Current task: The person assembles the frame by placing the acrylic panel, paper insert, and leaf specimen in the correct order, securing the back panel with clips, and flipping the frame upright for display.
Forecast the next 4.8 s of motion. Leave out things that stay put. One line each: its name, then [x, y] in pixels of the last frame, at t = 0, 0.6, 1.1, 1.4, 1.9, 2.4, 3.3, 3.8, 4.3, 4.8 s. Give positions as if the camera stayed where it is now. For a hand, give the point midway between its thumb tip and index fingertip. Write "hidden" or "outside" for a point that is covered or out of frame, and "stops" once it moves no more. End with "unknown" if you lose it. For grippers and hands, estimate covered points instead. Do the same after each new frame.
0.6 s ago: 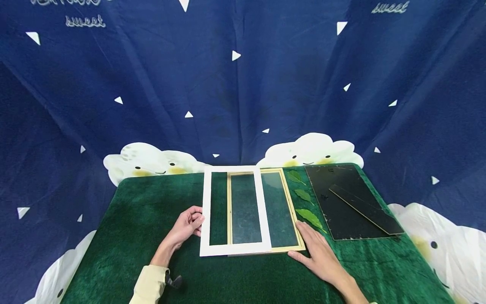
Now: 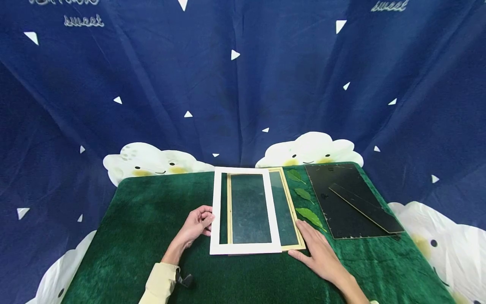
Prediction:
white paper mat insert: [245, 209] [248, 210] [250, 209] [251, 205] [255, 206] [259, 208] stops
left hand: [217, 214] [221, 215] [223, 214] [224, 211] [229, 212] [233, 213] stops

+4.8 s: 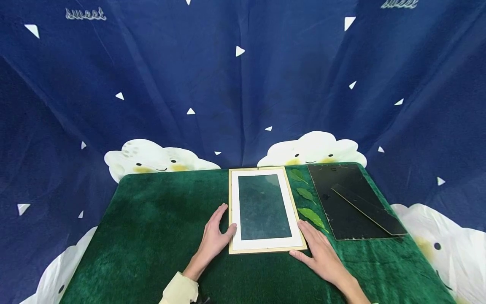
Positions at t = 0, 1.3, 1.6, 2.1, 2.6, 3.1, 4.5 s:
left hand: [233, 214] [236, 230] [236, 231] unknown

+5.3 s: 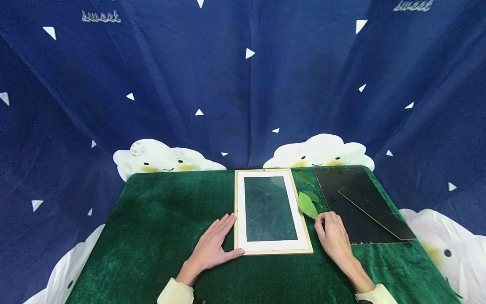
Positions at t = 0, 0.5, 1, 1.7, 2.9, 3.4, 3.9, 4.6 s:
long light green leaf: [308, 205] [299, 206] [291, 200] [278, 191] [266, 188] stops
right hand: [321, 220] [313, 216] [306, 209] [292, 202] [282, 195] [280, 194] [278, 193] [286, 189]

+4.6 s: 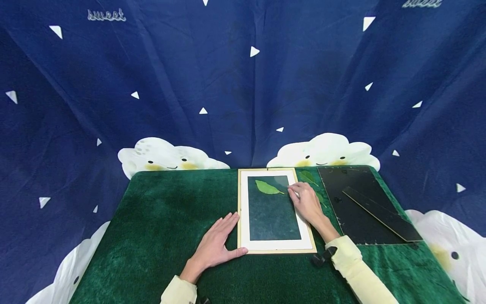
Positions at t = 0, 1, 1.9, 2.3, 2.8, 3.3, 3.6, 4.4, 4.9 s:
right hand: [290, 188] [318, 197] [324, 200] [327, 204] [327, 204] [328, 204] [329, 204] [327, 201] [323, 200]

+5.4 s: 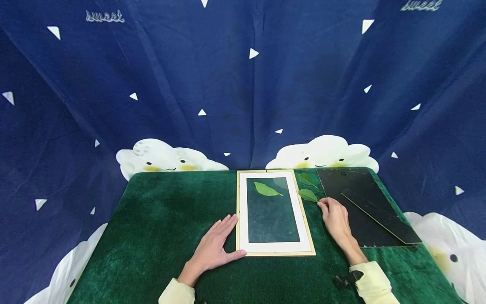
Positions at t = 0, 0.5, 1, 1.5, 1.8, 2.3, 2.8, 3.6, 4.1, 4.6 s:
small rounded green leaf: [308, 195] [304, 198] [281, 203] [272, 206] [269, 205] stops
right hand: [322, 203] [319, 203] [296, 208] [286, 211] [282, 211] [279, 209] [283, 204] [312, 189] [321, 190] [318, 187]

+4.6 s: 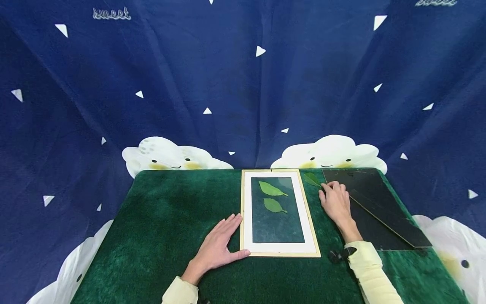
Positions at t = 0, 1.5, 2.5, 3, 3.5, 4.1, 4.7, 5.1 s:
pointed dark green leaf: [312, 179] [310, 182] [302, 196] [286, 210] [278, 219] [272, 224] stops
right hand: [324, 188] [322, 192] [314, 206] [299, 219] [292, 226] [287, 230] stops

